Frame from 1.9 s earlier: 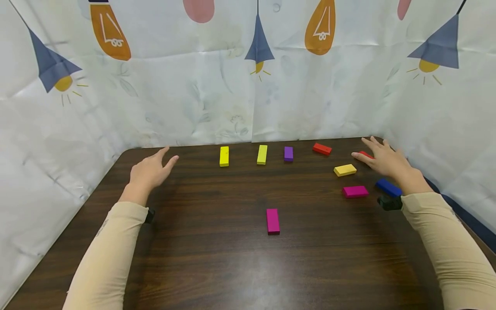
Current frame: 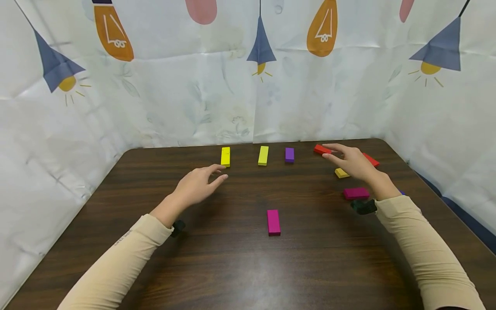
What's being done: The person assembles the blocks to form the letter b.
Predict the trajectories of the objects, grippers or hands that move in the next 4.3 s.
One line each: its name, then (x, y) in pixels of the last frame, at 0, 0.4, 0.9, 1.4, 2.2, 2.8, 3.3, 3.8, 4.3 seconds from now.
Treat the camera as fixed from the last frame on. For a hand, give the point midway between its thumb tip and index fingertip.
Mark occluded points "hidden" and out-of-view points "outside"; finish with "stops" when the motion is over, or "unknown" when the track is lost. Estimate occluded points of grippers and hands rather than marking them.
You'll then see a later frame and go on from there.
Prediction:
left hand: (218, 174) (232, 180) (246, 190) (255, 201) (261, 215) (262, 221) stops
right hand: (318, 151) (309, 152) (300, 152) (294, 155) (288, 155) (285, 153) (285, 154) stops

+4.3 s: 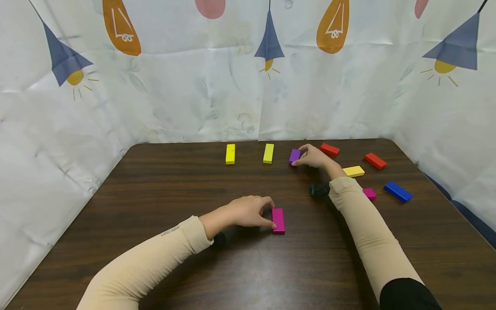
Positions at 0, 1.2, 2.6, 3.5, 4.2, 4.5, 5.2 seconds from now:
purple block: (295, 157) (288, 167) (279, 186) (277, 191) (278, 193) (277, 195) (276, 198)
right hand: (290, 156) (283, 166) (274, 187) (272, 191) (273, 194) (273, 194) (272, 198)

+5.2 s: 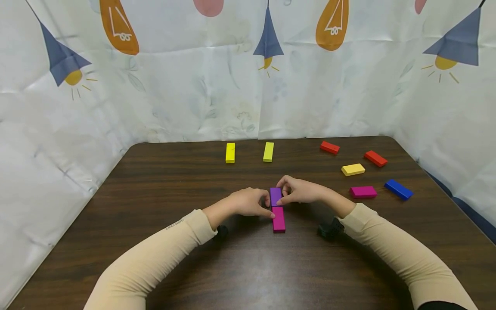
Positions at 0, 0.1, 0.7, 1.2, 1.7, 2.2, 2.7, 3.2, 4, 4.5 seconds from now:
right hand: (272, 196) (272, 197) (272, 198) (271, 197) (273, 191) (275, 182) (273, 161) (270, 151) (262, 150) (262, 150)

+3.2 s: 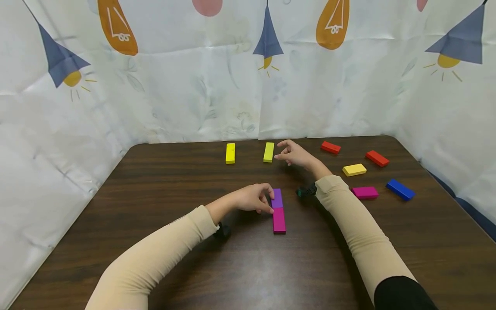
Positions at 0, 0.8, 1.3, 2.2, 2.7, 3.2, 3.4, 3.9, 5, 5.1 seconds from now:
pale yellow block: (269, 152) (268, 152) (268, 153) (272, 160) (272, 163) (273, 167) (274, 168) (274, 171) stops
right hand: (270, 151) (262, 151) (262, 151) (267, 159) (268, 162) (270, 165) (270, 167) (271, 171) stops

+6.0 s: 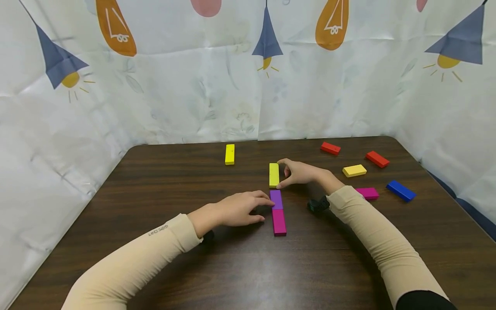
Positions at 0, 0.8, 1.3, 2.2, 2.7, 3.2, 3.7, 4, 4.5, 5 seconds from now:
left hand: (262, 215) (261, 216) (260, 216) (260, 217) (248, 191) (218, 144) (216, 149) (219, 153) stops
right hand: (270, 175) (270, 176) (270, 177) (270, 176) (274, 179) (272, 189) stops

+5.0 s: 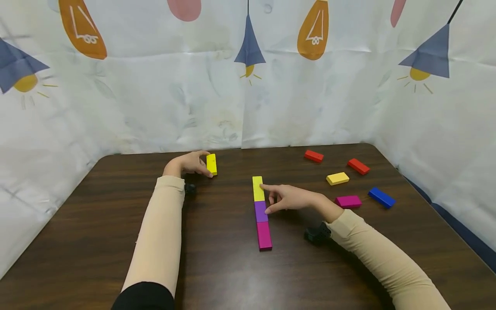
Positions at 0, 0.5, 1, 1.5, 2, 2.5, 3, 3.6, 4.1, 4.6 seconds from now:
bright yellow block: (212, 164) (222, 160) (231, 161) (238, 163) (244, 162) (248, 162) (251, 164) stops
left hand: (203, 164) (213, 158) (223, 160) (230, 162) (236, 161) (240, 162) stops

